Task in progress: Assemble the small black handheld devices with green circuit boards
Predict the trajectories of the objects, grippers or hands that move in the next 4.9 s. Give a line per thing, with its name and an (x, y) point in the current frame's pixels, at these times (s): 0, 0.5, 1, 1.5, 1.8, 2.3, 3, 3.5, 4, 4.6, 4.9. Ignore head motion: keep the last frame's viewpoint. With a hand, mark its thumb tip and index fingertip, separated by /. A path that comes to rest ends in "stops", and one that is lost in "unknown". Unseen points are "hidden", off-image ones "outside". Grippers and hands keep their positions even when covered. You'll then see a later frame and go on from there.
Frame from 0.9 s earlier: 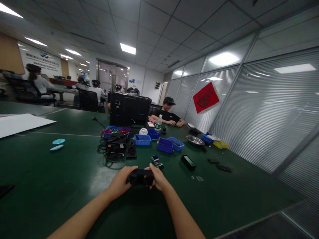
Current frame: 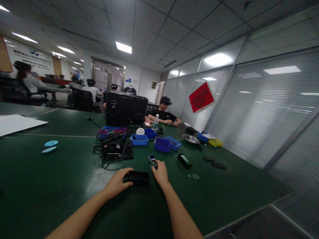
black handheld device casing: (137, 177) (137, 178) (136, 177) (136, 176) (136, 174) (135, 176) (136, 176) (137, 171) (143, 168) (145, 168) (148, 169)
green circuit board with small screen: (153, 161) (155, 161) (153, 161) (152, 163) (150, 156) (140, 166) (137, 172) (138, 168) hidden hidden hidden
left hand: (129, 184)/(133, 171) (130, 184)/(133, 171) (130, 184)/(133, 171) (129, 181)/(131, 167) (129, 181)/(130, 167) (129, 181)/(130, 167) (129, 181)/(130, 166) (128, 177)/(128, 164) (128, 176)/(129, 165) stops
right hand: (154, 167)/(155, 162) (155, 166)/(158, 160) (156, 163)/(157, 161) (154, 167)/(156, 161) (153, 161)/(152, 156) (145, 172)/(144, 165) (142, 178)/(141, 168) (141, 175)/(141, 168) (144, 169)/(147, 163) (148, 166)/(148, 165) (152, 165)/(151, 165)

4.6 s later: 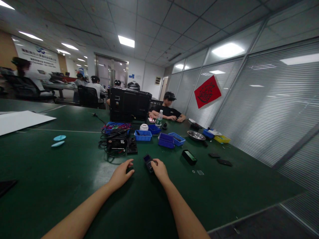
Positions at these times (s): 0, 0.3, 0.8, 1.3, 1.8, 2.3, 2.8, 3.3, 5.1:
black handheld device casing: (149, 163) (152, 164) (134, 165) (132, 164) (110, 166) (60, 163) (49, 160) (49, 160) (137, 158)
left hand: (132, 171)/(133, 161) (133, 171)/(133, 161) (136, 173)/(133, 157) (131, 171)/(128, 159) (110, 171)/(105, 161) (63, 166)/(53, 160) (53, 164)/(41, 159) (53, 164)/(40, 160) (138, 173)/(139, 162)
right hand: (152, 162)/(152, 160) (156, 161)/(155, 161) (142, 168)/(141, 162) (154, 161)/(152, 157) (158, 162)/(156, 158) (158, 162)/(155, 159) (160, 165)/(157, 166) (160, 165)/(158, 166) (129, 173)/(124, 166)

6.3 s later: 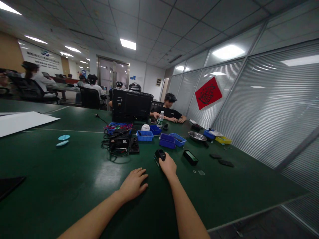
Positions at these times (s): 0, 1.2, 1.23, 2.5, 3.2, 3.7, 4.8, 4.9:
black handheld device casing: (160, 155) (143, 170) stops
green circuit board with small screen: (157, 161) (157, 161) (157, 161) (162, 158) (163, 157) (164, 157) (146, 159) (146, 158)
left hand: (146, 186)/(148, 176) (137, 178)/(140, 164) (137, 178)/(140, 163) (138, 177)/(140, 164) (138, 178)/(140, 164) (138, 178)/(140, 164) (136, 175)/(139, 163) (137, 175)/(139, 163)
right hand: (160, 158)/(165, 153) (165, 154)/(163, 155) (164, 155)/(163, 155) (164, 158)/(163, 157) (167, 157)/(167, 156) (166, 162)/(169, 158) (151, 166)/(150, 157) (152, 165)/(149, 157)

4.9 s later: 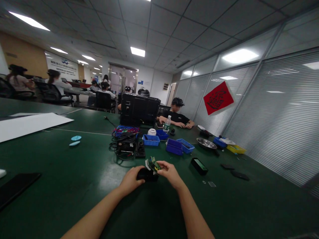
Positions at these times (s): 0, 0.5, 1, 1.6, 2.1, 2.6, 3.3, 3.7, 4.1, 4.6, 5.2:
black handheld device casing: (147, 175) (147, 177) (149, 175) (152, 172) (160, 168) (159, 168) (157, 168) (155, 168) (155, 169) (157, 167) (152, 165)
green circuit board with small screen: (153, 165) (151, 166) (149, 171) (153, 169) (161, 165) (160, 165) (157, 166) (155, 167) (150, 168) hidden hidden
right hand: (158, 172)/(156, 163) (155, 173)/(154, 164) (154, 175)/(152, 167) (155, 175)/(156, 164) (162, 165)/(164, 165) (161, 167)/(163, 165) (158, 170)/(161, 165) (155, 172)/(158, 164) (153, 174)/(157, 162) (158, 171)/(162, 166) (151, 174)/(153, 167)

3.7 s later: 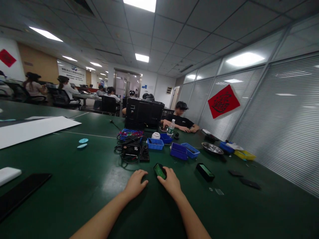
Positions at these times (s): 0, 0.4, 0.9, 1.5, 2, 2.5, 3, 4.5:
black handheld device casing: (159, 172) (159, 173) (161, 171) (157, 169) (146, 173) (144, 171) (133, 175) (84, 163)
left hand: (146, 181)/(149, 175) (146, 181)/(149, 175) (146, 181)/(149, 175) (146, 182)/(149, 175) (149, 179)/(147, 167) (144, 182)/(149, 172) (132, 186)/(138, 176) (89, 163)/(80, 158)
right hand: (159, 177)/(163, 168) (158, 178)/(162, 166) (163, 175)/(166, 170) (155, 179)/(157, 171) (154, 175)/(148, 173) (158, 170)/(155, 173) (161, 171)/(158, 172) (161, 167)/(160, 169)

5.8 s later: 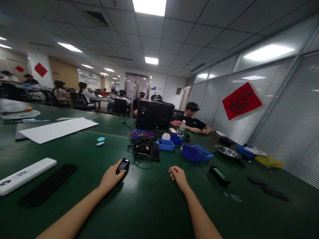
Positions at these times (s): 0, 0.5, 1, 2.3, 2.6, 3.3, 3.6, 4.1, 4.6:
black handheld device casing: (123, 166) (144, 172) (153, 172) (188, 169) (189, 169) (181, 163) (174, 166) (172, 166) (169, 170)
left hand: (124, 170)/(121, 160) (144, 178)/(143, 165) (155, 175)/(150, 163) (153, 179)/(156, 177) stops
right hand: (171, 169)/(170, 170) (170, 170)/(169, 171) (168, 172)/(166, 173) (187, 173)/(193, 166) (188, 172)/(193, 166) (184, 162)/(183, 159) (178, 164)/(176, 164) (174, 166)/(172, 165) (174, 169)/(171, 173)

